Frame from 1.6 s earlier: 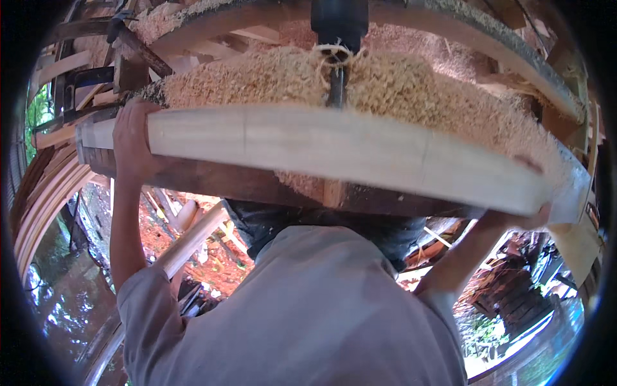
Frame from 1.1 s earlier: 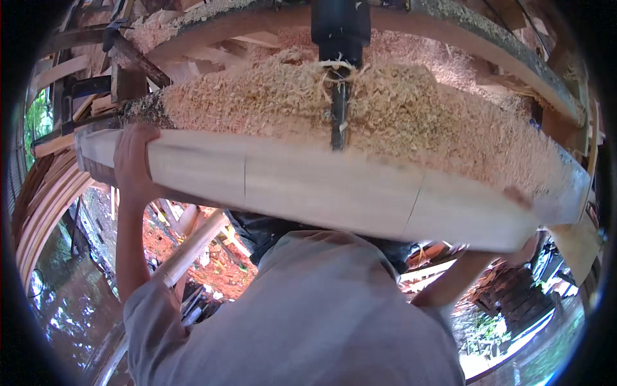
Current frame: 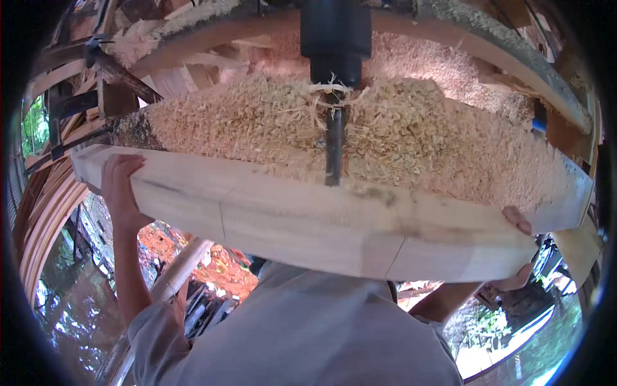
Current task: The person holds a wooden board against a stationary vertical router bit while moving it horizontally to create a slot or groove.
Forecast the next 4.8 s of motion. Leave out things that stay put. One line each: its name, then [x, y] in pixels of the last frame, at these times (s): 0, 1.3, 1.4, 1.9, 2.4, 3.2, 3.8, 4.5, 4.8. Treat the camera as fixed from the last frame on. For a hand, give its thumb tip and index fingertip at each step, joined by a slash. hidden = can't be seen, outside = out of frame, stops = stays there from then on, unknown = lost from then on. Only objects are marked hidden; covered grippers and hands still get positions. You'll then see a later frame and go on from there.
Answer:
long pale wooden board: [284, 216] [280, 214] [280, 221] [279, 178] [270, 202] [273, 217] [269, 197] [271, 205] [263, 211]
left hand: [165, 187]/[137, 159] [149, 175]/[129, 151] [151, 177]/[131, 153] [150, 169]/[129, 141] [150, 175]/[127, 150] [145, 179]/[126, 155] [150, 176]/[124, 148] [142, 173]/[119, 142] [139, 173]/[118, 147]
right hand: [530, 258]/[519, 220] [530, 248]/[527, 205] [523, 257]/[520, 217] [522, 232]/[517, 199] [526, 240]/[516, 209] [525, 255]/[520, 208] [530, 242]/[526, 200] [527, 242]/[521, 203] [509, 259]/[502, 224]

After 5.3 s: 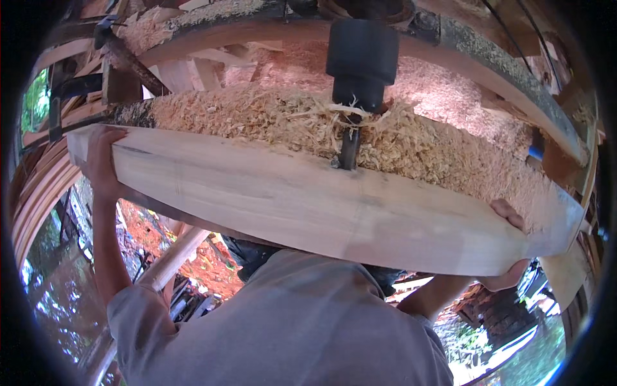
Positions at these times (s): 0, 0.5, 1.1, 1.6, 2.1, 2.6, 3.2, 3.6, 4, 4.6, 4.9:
long pale wooden board: [275, 198] [279, 203] [311, 206] [287, 200] [289, 210] [292, 208] [264, 214] [304, 212] [271, 203] [308, 203] [277, 203]
left hand: [141, 163]/[122, 134] [170, 183]/[143, 152] [214, 202]/[178, 162] [185, 184]/[149, 140] [150, 169]/[127, 135] [161, 177]/[131, 139] [149, 186]/[125, 162] [208, 203]/[176, 166] [159, 184]/[127, 155] [219, 200]/[177, 159] [173, 185]/[139, 154]
right hand: [522, 265]/[514, 217] [541, 258]/[534, 212] [561, 242]/[554, 202] [538, 265]/[537, 223] [519, 268]/[514, 222] [534, 253]/[523, 211] [523, 259]/[511, 213] [553, 251]/[547, 212] [535, 247]/[525, 201] [559, 241]/[554, 204] [547, 247]/[540, 204]

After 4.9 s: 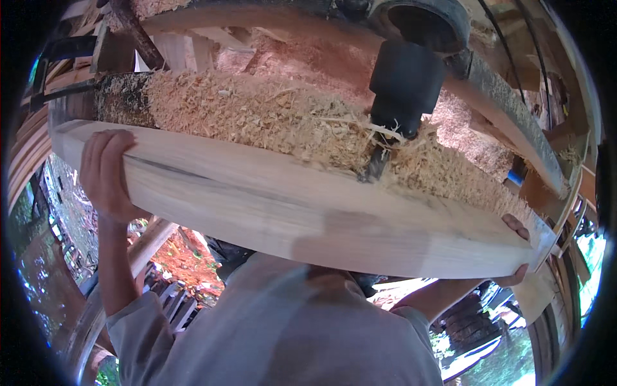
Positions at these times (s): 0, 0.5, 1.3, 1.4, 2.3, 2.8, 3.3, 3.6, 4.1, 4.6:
long pale wooden board: [289, 209] [330, 219] [293, 207] [292, 207] [273, 166] [230, 115] [270, 149] [315, 122] [309, 131] [326, 168]
left hand: [164, 175]/[129, 135] [169, 172]/[139, 135] [131, 156]/[108, 128] [128, 153]/[105, 124] [238, 188]/[188, 131] [179, 158]/[131, 100] [169, 154]/[121, 102] [258, 174]/[193, 103] [259, 187]/[195, 117] [254, 198]/[195, 126]
right hand: [521, 266]/[519, 229] [522, 270]/[518, 233] [502, 271]/[500, 226] [498, 271]/[496, 226] [527, 253]/[522, 216] [516, 239]/[518, 201] [511, 216]/[508, 188] [537, 222]/[534, 198] [533, 241]/[532, 213] [522, 258]/[520, 234]

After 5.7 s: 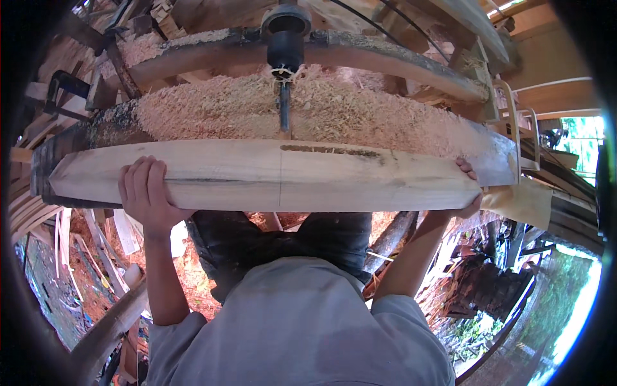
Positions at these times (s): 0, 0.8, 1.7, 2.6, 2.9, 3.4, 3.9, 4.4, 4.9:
long pale wooden board: [265, 176] [260, 187] [212, 167] [69, 276] hidden [248, 179] [232, 204] [198, 192] [196, 184]
left hand: [209, 190]/[161, 162] [215, 216]/[175, 206] [201, 195]/[221, 180] unknown
right hand: [480, 199]/[470, 174] [470, 205]/[462, 183] [474, 165]/[457, 159] [333, 263]/[330, 227] [359, 272]/[309, 216] [494, 230]/[492, 200] [452, 226]/[442, 214] [376, 188]/[369, 172] [384, 189]/[378, 171]

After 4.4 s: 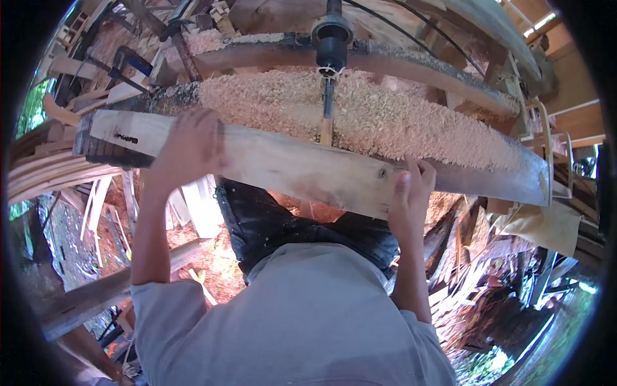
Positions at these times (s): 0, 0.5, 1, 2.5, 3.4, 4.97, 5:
long pale wooden board: [246, 157] [244, 152] [225, 140] [208, 135] [209, 131] [256, 158] [255, 158]
left hand: [229, 165]/[216, 117] [265, 189]/[253, 116] [277, 172]/[257, 106] [278, 173]/[263, 108] [278, 175]/[262, 109] [267, 172]/[237, 143] [267, 172]/[238, 142]
right hand: [404, 174]/[401, 164] [412, 179]/[408, 164] [416, 160]/[417, 151] [443, 140]/[438, 157] [441, 140]/[436, 156] stops

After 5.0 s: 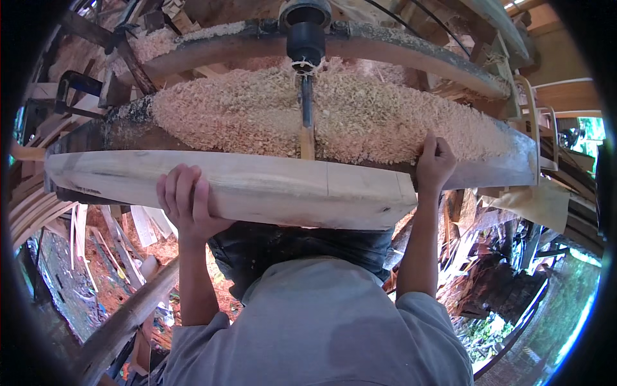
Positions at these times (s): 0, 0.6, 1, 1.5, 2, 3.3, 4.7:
long pale wooden board: [227, 186] [215, 168] [205, 188] [209, 166] [209, 150] [209, 145] [203, 143]
left hand: [243, 198]/[203, 174] [250, 193]/[224, 127] [228, 217]/[196, 152] [191, 209]/[160, 144] [180, 195]/[152, 134] [185, 194]/[156, 126] [184, 184]/[154, 119]
right hand: [429, 133]/[427, 149] [416, 175]/[408, 153] [383, 197]/[385, 167] [343, 190]/[352, 151] [332, 172]/[341, 141] [332, 166]/[339, 136] [335, 146]/[352, 112]

